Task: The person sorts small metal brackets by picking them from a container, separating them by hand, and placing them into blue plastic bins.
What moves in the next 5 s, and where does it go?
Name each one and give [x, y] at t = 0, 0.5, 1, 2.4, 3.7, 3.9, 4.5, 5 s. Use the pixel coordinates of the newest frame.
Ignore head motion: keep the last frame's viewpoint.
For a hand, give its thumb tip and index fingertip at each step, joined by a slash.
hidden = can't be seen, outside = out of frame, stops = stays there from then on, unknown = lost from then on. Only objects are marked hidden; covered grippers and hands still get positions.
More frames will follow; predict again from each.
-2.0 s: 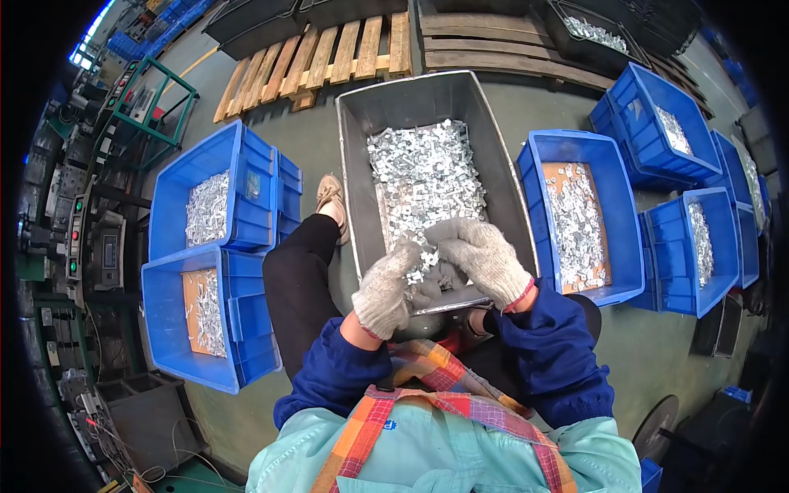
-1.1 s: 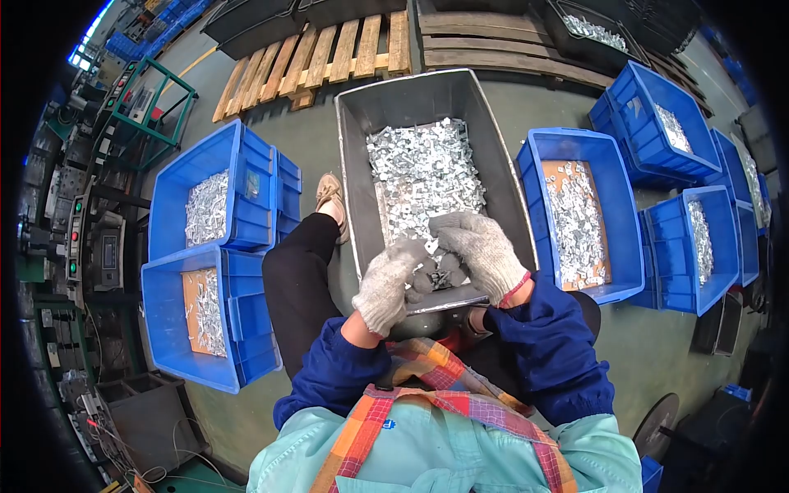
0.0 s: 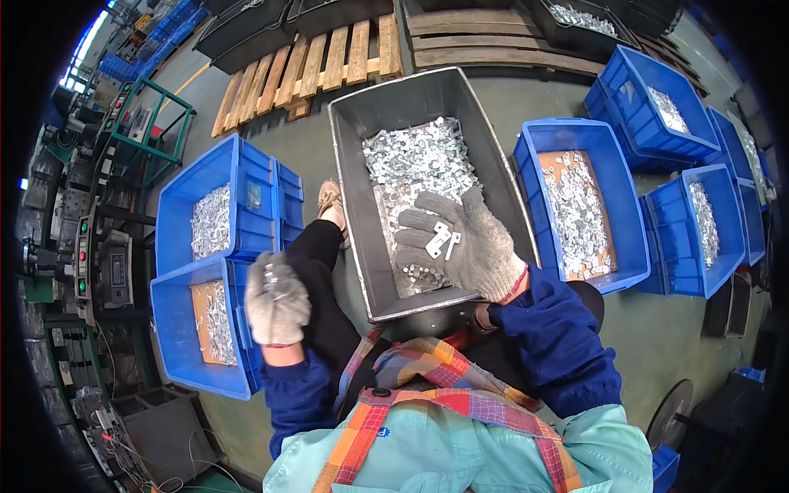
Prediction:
handful of small metal brackets: [443, 242] [397, 241] [411, 255] [415, 256] [418, 262] [419, 261] [424, 254] [445, 234]
left hand: [258, 260]/[275, 255] [357, 228]/[392, 216] [373, 236]/[413, 227] [384, 238]/[418, 230] [405, 243]/[411, 242] [406, 250]/[418, 252] [409, 251]/[418, 245] [214, 290]/[226, 287]
right hand: [483, 187]/[421, 202] [445, 213]/[430, 210] [429, 255]/[421, 236] [433, 250]/[428, 230] [432, 257]/[432, 256] [432, 250]/[433, 259] [432, 244]/[430, 254] [445, 219]/[436, 224]

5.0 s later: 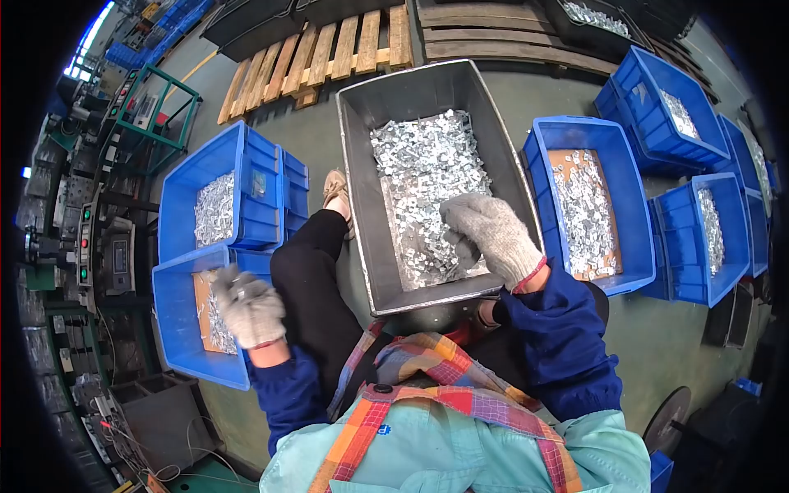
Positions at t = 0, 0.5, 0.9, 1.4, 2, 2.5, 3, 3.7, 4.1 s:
handful of small metal brackets: [454, 229] [395, 247] [419, 243] [424, 249] [425, 245] [426, 245] [422, 266] [413, 251] [418, 237]
left hand: [215, 279]/[228, 277] [368, 228]/[395, 221] [385, 223]/[418, 216] [403, 233]/[427, 227] [407, 234]/[426, 221] [406, 237]/[435, 238] [406, 237]/[426, 236] [387, 227]/[407, 219] [393, 235]/[391, 219]
right hand: [454, 215]/[445, 219] [454, 221]/[446, 213] [443, 241]/[435, 219] [442, 242]/[435, 226] [441, 249]/[431, 229] [445, 245]/[437, 229] [452, 221]/[451, 202] [430, 258]/[423, 248] [436, 240]/[433, 246]

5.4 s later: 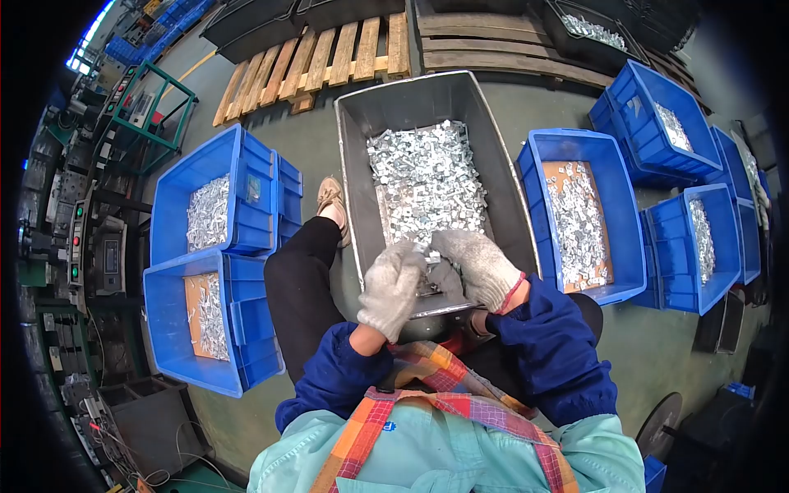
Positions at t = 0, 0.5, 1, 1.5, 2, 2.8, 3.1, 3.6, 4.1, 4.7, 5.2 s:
handful of small metal brackets: [430, 256] [425, 254] [456, 229] [464, 225] [466, 224] [451, 233] [445, 237] [440, 240] [415, 237] hidden hidden
left hand: [413, 260]/[415, 251] [411, 260]/[416, 252] [165, 318]/[183, 321] [364, 269]/[350, 239] [411, 254]/[397, 229] [447, 254]/[435, 238] [428, 250]/[423, 240] [422, 249]/[422, 239] [409, 246]/[422, 236] [218, 214]/[216, 226] [288, 145]/[284, 140]
right hand: [431, 262]/[427, 248] [438, 249]/[428, 244] [482, 196]/[452, 196] [512, 187]/[458, 190] [514, 187]/[460, 187] [496, 197]/[440, 194] [487, 200]/[433, 202] [481, 205]/[433, 207] [433, 252]/[428, 224] [478, 194]/[463, 193] [471, 187]/[464, 202]

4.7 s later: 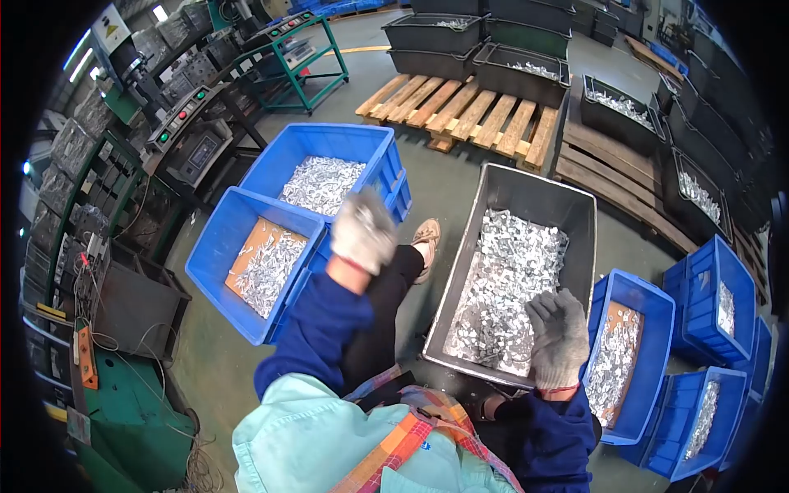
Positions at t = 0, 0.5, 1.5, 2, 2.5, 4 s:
left hand: [362, 195]/[357, 203] [490, 194]/[476, 185] [519, 401]/[525, 390] [523, 318]/[518, 306] [542, 296]/[547, 256] [517, 324]/[524, 286]
right hand: [573, 299]/[561, 294] [568, 292]/[557, 301] [528, 310]/[533, 298] [579, 303]/[567, 302] [557, 305]/[547, 300] [462, 475]/[457, 472]

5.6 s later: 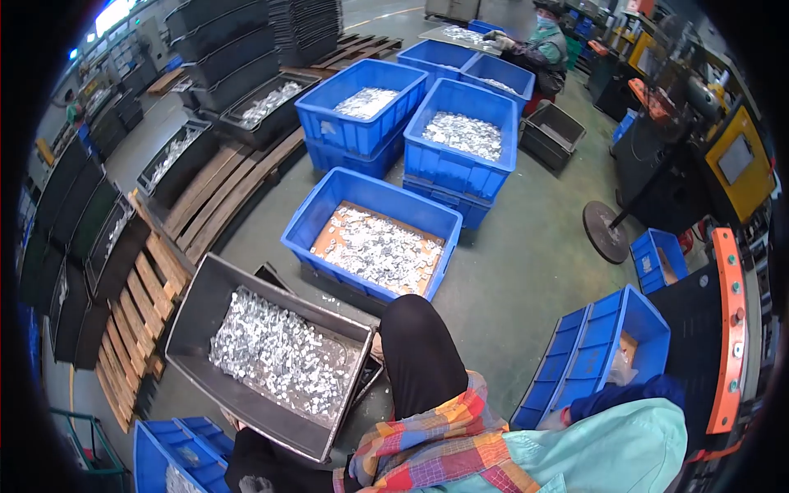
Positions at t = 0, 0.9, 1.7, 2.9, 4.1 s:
left hand: [249, 491]/[235, 475] [244, 407]/[220, 396] [251, 302]/[234, 301] [276, 311]/[255, 295] [260, 300]/[244, 302]
right hand: [542, 447]/[535, 443] [456, 322]/[450, 312] [273, 373]/[268, 364] [279, 336]/[278, 329] [274, 376]/[278, 373]

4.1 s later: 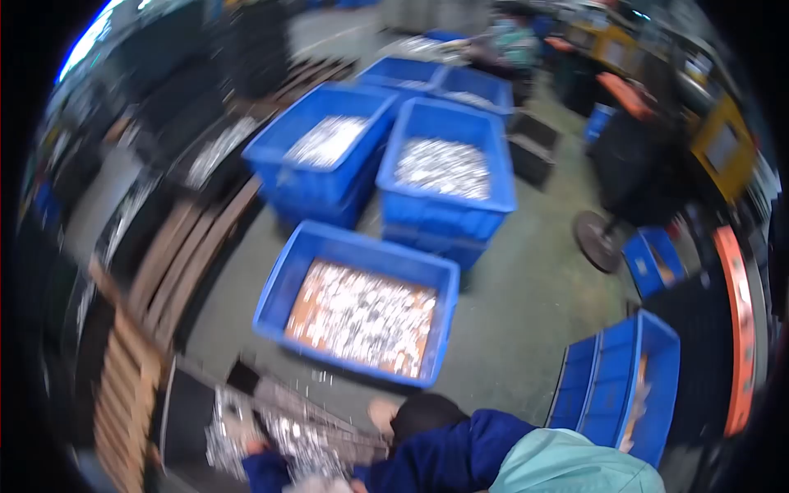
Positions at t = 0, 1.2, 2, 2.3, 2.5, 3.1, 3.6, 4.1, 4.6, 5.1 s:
handful of small metal brackets: hidden [205, 468] outside outside outside outside outside outside outside outside
left hand: [246, 403]/[229, 405] [188, 486]/[187, 459] outside outside outside outside outside outside outside outside
right hand: outside [268, 480]/[257, 465] outside/[285, 489] outside outside outside outside outside outside outside/[273, 480]

